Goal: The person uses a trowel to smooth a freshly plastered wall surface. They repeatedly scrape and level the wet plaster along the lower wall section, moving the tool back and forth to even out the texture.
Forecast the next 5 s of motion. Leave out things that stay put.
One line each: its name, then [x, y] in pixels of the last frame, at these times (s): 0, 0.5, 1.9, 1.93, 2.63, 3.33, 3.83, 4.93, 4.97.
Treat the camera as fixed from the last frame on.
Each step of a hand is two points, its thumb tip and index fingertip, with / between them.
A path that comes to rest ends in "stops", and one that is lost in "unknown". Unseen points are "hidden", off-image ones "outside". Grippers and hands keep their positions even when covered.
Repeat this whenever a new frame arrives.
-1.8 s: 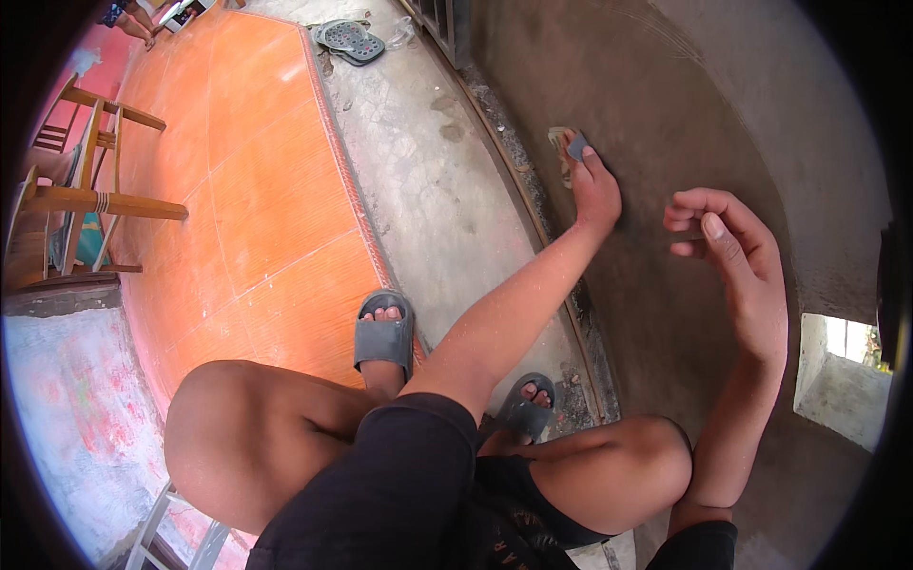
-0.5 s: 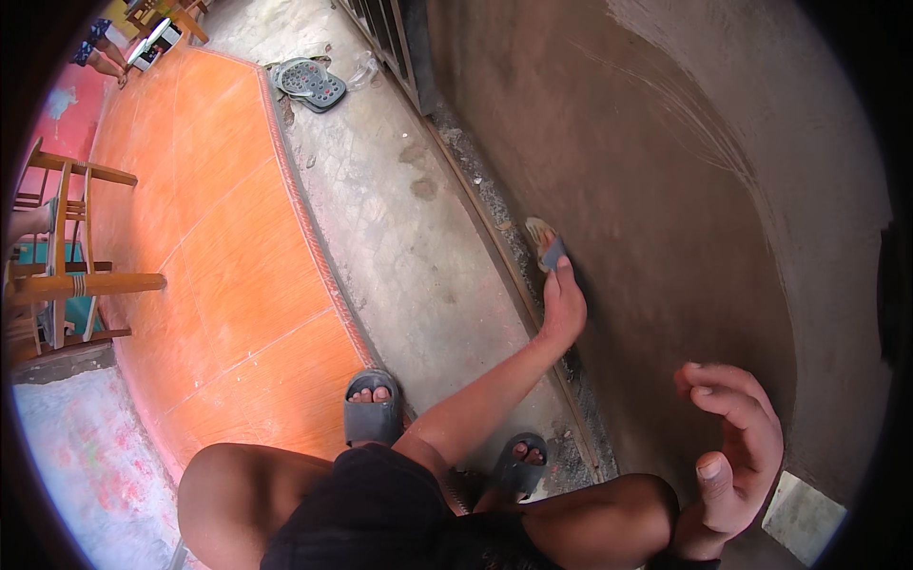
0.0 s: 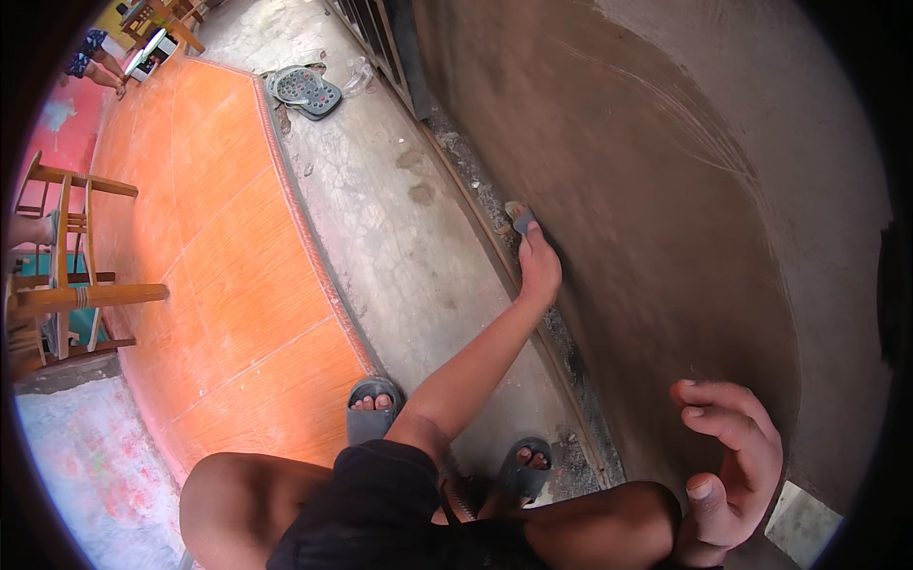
gray sandpaper sheet with tan backing: [521, 219] [532, 237] [510, 202] [524, 222] [599, 271] [577, 198] [632, 208] [490, 135] [497, 135]
left hand: [508, 181]/[516, 177] [541, 235]/[555, 240] [509, 194]/[527, 210] [522, 210]/[539, 230] [622, 282]/[600, 237] [576, 201]/[578, 186] [637, 240]/[623, 175] [511, 132]/[528, 135] [526, 139]/[540, 137]
right hand: [688, 499]/[691, 414] [681, 496]/[686, 416] [656, 505]/[669, 426] [651, 503]/[667, 427] [663, 551]/[679, 448] [664, 566]/[686, 471] outside/[684, 508] [667, 557]/[692, 485] [668, 562]/[693, 486]

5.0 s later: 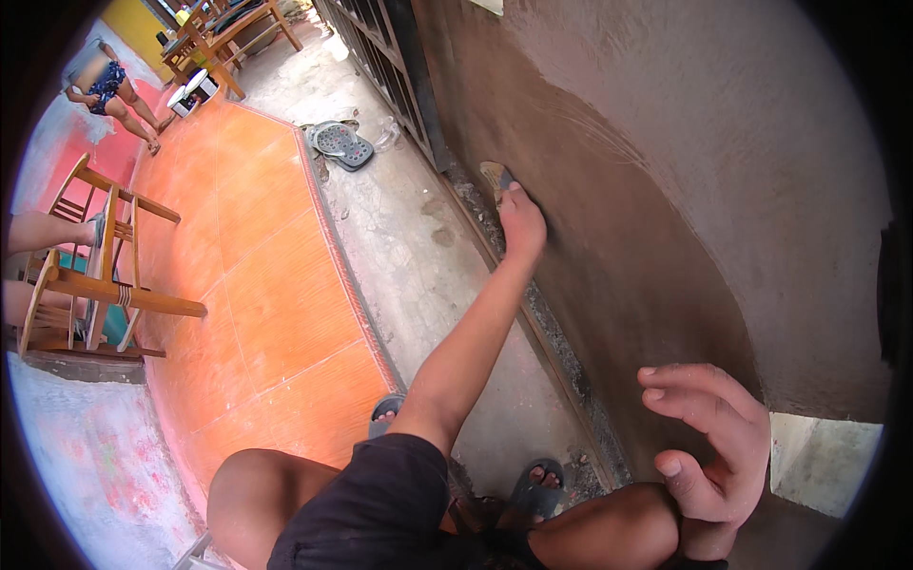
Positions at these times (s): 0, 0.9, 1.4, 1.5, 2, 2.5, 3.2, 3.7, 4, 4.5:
gray sandpaper sheet with tan backing: [499, 180] [497, 171] [508, 162] [471, 122] [450, 92] [511, 123] [531, 139] [522, 120] [508, 126] [534, 146]
left hand: [521, 181]/[534, 180] [510, 175]/[527, 185] [506, 152]/[519, 155] [481, 120]/[498, 123] [461, 94]/[481, 99] [512, 104]/[513, 102] [533, 131]/[530, 123] [519, 129]/[530, 126] [530, 132]/[546, 138] [540, 147]/[553, 158]
right hand: [642, 472]/[652, 399] [648, 477]/[651, 403] [648, 485]/[655, 409] [649, 470]/[661, 398] [652, 469]/[660, 397] [668, 467]/[664, 390] [660, 422]/[647, 367] [669, 422]/[657, 365] [667, 422]/[650, 370] [645, 446]/[655, 379]

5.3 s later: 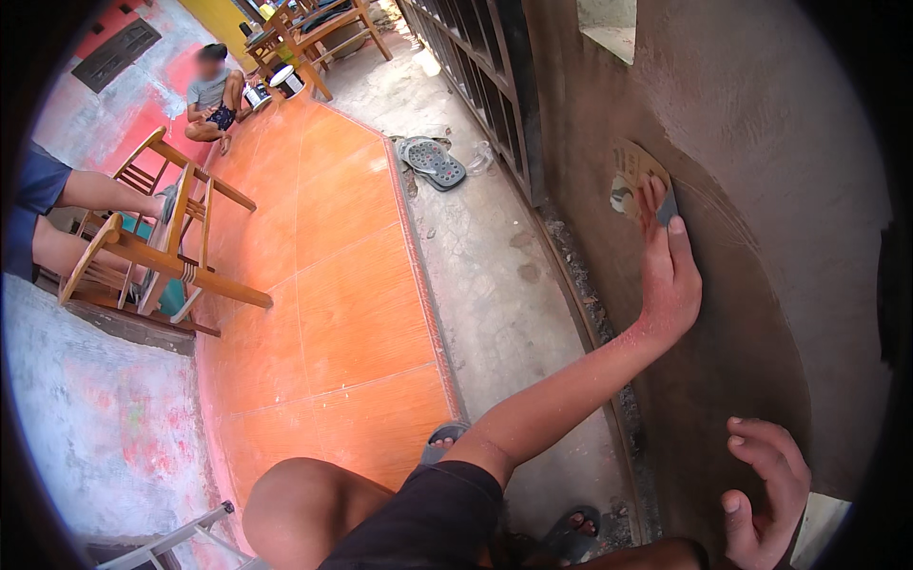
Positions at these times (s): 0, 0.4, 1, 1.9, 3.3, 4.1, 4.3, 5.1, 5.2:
gray sandpaper sheet with tan backing: [645, 187] [648, 220] [608, 232] [667, 324] [647, 373] [601, 273] [644, 386] [642, 366] [604, 275]
left hand: [664, 206]/[646, 179] [658, 219]/[650, 196] [623, 253]/[638, 250] [688, 350]/[673, 311] [659, 391]/[666, 382] [610, 270]/[629, 270] [654, 389]/[664, 391] [653, 368]/[665, 365] [615, 272]/[627, 268]
right hand: [731, 490]/[734, 439] [728, 502]/[728, 452] [718, 505]/[725, 453] [704, 554]/[732, 480] [734, 530]/[759, 452] [724, 558]/[753, 476] [721, 544]/[752, 464] stops

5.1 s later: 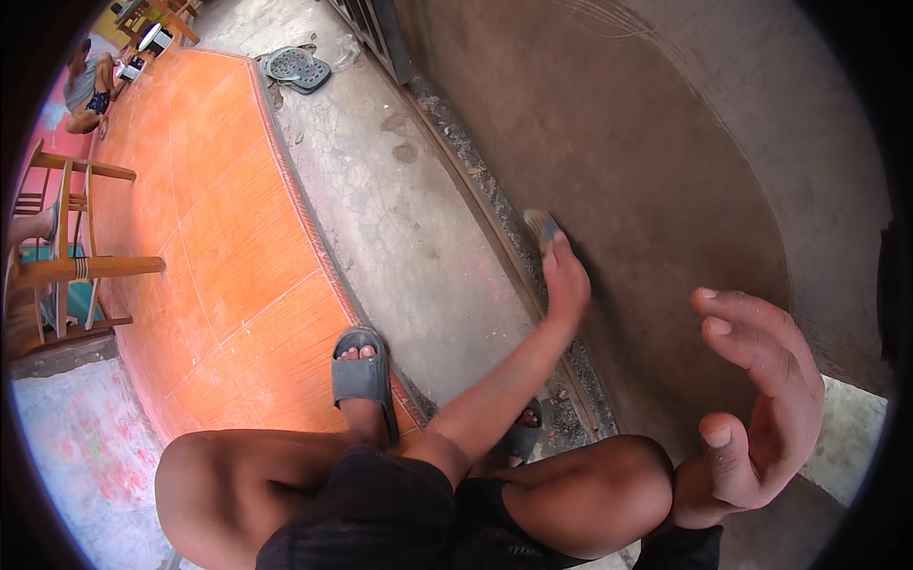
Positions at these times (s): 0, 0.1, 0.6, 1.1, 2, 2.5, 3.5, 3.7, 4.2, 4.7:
gray sandpaper sheet with tan backing: [545, 231] [486, 141] [549, 241] [578, 309] [486, 219] [528, 511] [680, 495] [646, 410] [623, 377] [597, 331]
left hand: [557, 231]/[573, 229] [497, 134]/[513, 132] [562, 247]/[568, 240] [591, 305]/[601, 300] [461, 140]/[494, 192] [567, 443]/[546, 451] [867, 294]/[835, 283] unknown
right hand: [701, 461]/[711, 337] [699, 459]/[711, 334] [680, 417]/[694, 307] [683, 455]/[698, 329] [555, 372]/[576, 330] [559, 564]/[545, 527] [680, 497]/[684, 477] [636, 398]/[642, 374] [627, 366]/[631, 349] [610, 323]/[613, 325]

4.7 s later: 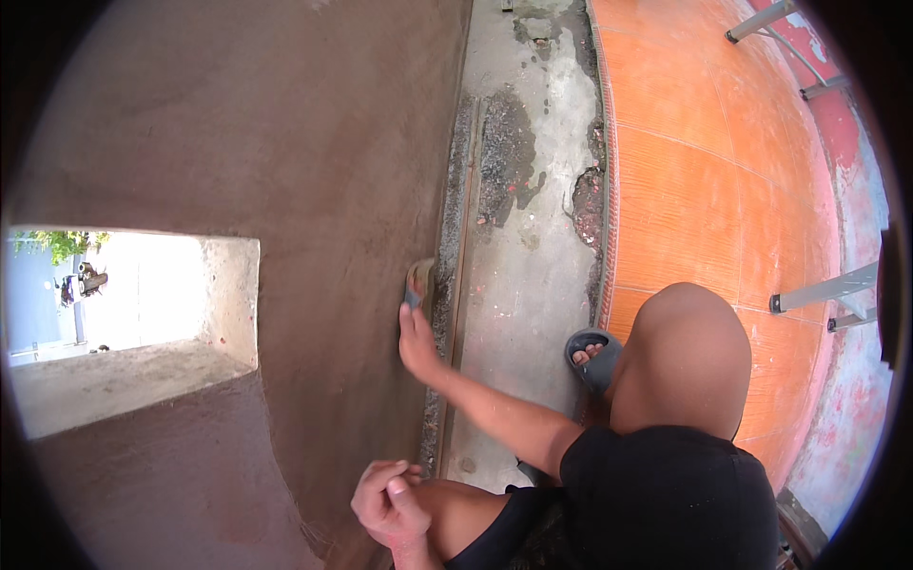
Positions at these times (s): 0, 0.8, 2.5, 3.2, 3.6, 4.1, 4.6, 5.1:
gray sandpaper sheet with tan backing: [418, 285] [429, 203] [380, 269] [352, 377] [386, 380] [391, 371] [401, 295] [416, 264]
left hand: [398, 474]/[402, 463] [421, 401]/[432, 398] [358, 542]/[368, 531] [378, 539]/[387, 528] [381, 513]/[391, 507] [370, 491]/[384, 489] [368, 490]/[380, 490] [387, 481]/[394, 473]
right hand: [403, 292]/[402, 276] [416, 237]/[407, 239] [366, 335]/[356, 318] [358, 371]/[346, 339] [385, 336]/[379, 336] [391, 352]/[383, 359] [394, 312]/[383, 310] [400, 307]/[390, 306]

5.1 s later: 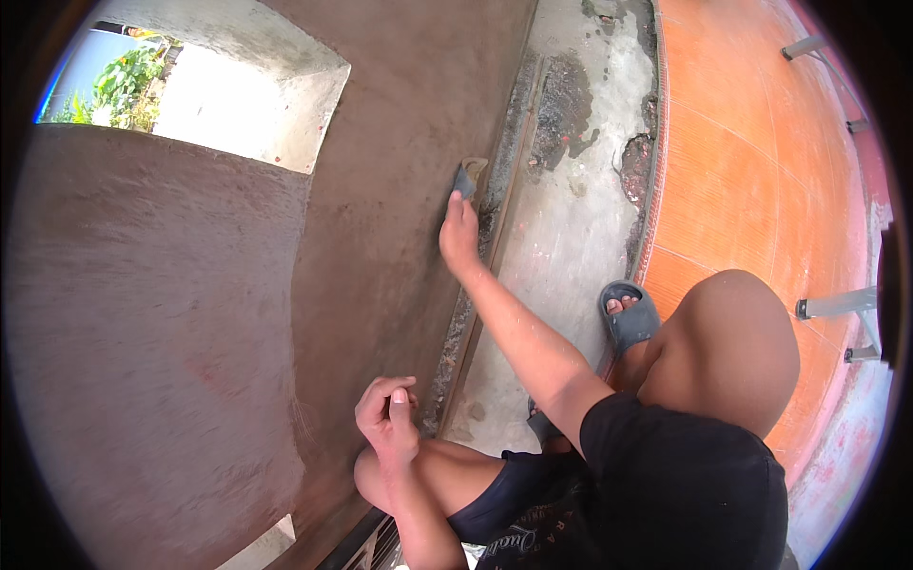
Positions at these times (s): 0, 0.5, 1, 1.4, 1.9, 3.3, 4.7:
gray sandpaper sheet with tan backing: [468, 180] [480, 182] [471, 181] [464, 191] [459, 203] [471, 167] [477, 135]
left hand: [400, 383]/[409, 377] [403, 375]/[411, 369] [415, 368]/[420, 363] [411, 369]/[416, 365] [411, 360]/[417, 358] [408, 367]/[413, 364] [387, 387]/[397, 383]
right hand: [446, 216]/[434, 218] [465, 199]/[448, 214] [455, 199]/[439, 218] [454, 212]/[438, 225] [449, 220]/[439, 238] [455, 189]/[444, 196] [460, 153]/[447, 163]

